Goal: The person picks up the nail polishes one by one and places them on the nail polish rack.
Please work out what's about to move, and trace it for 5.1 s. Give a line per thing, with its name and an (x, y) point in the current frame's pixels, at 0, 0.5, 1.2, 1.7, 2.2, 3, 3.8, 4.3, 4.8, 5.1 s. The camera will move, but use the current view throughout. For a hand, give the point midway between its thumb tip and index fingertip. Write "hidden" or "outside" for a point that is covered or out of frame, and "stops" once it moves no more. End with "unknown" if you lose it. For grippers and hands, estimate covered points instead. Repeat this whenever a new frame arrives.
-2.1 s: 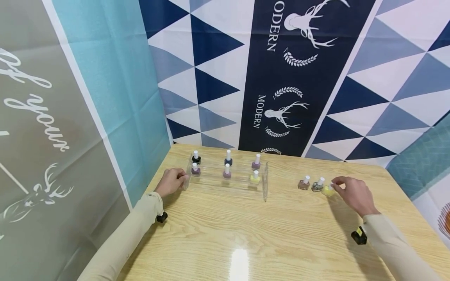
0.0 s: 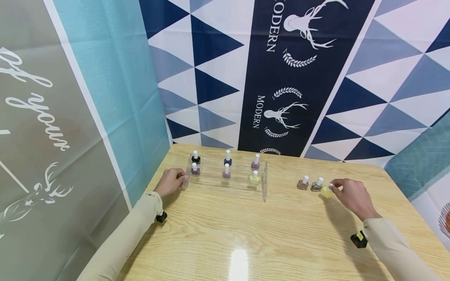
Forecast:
yellow nail polish bottle: (326, 190) (324, 190) (318, 190) (314, 190) (308, 188) (303, 188) (298, 188) (295, 188) (291, 188) (286, 187)
right hand: (337, 186) (334, 185) (328, 185) (324, 186) (319, 184) (314, 185) (308, 185) (305, 185) (302, 185) (296, 184)

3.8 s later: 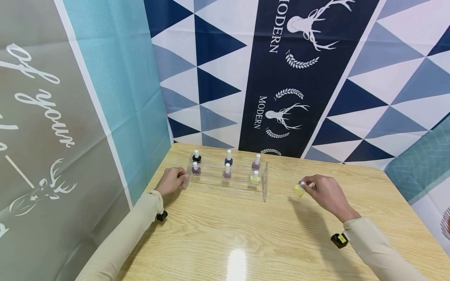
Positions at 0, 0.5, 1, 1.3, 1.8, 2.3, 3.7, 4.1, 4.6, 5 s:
yellow nail polish bottle: (299, 189) (296, 189) (292, 189) (287, 188) (281, 187) (274, 188) (260, 186) (254, 186) (249, 184) (244, 183)
right hand: (309, 186) (306, 185) (302, 185) (296, 184) (290, 184) (284, 183) (269, 183) (263, 182) (257, 181) (252, 180)

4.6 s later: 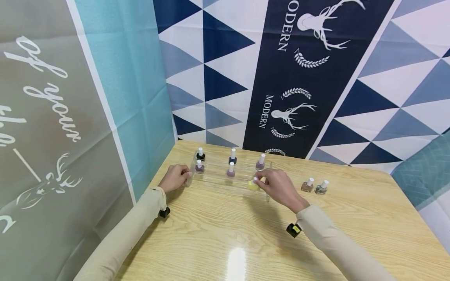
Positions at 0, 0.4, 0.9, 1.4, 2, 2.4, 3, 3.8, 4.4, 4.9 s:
yellow nail polish bottle: (253, 184) (248, 183) (242, 181) (236, 181) (230, 180) (227, 180) (220, 180) (213, 180) (209, 180) (205, 179)
right hand: (261, 181) (257, 180) (250, 179) (244, 177) (238, 176) (235, 176) (228, 176) (220, 175) (217, 177) (213, 175)

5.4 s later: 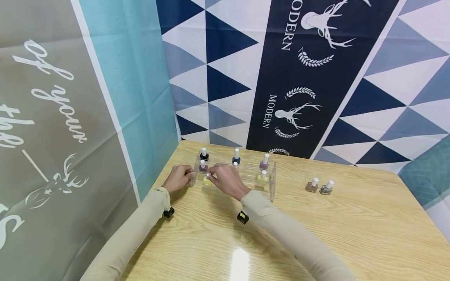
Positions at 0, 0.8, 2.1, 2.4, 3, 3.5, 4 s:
right hand: (214, 175) (210, 175) (206, 176) (209, 174) (224, 169) (243, 167) (259, 165)

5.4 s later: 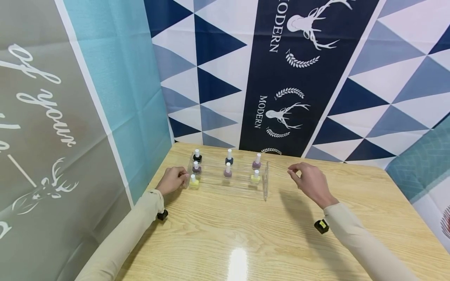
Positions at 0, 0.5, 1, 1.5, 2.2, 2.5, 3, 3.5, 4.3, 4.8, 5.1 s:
right hand: (296, 171) (314, 175) (325, 179) (328, 179) (327, 179) (328, 181) (330, 182) (329, 183) (326, 185) (324, 187) (323, 187)

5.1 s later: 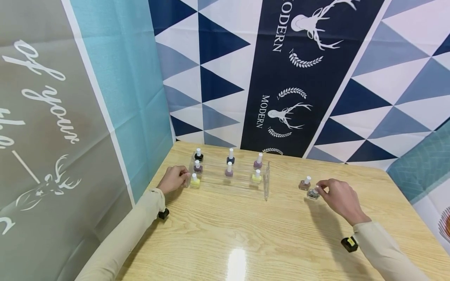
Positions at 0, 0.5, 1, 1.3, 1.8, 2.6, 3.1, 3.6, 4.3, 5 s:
gray glitter nail polish bottle: (314, 193) (312, 193) (309, 192) (307, 192) (305, 193) (301, 192) (298, 193) (296, 193) (292, 192) (288, 192)
right hand: (324, 188) (323, 189) (319, 189) (318, 188) (315, 189) (311, 189) (308, 188) (306, 190) (302, 189) (298, 188)

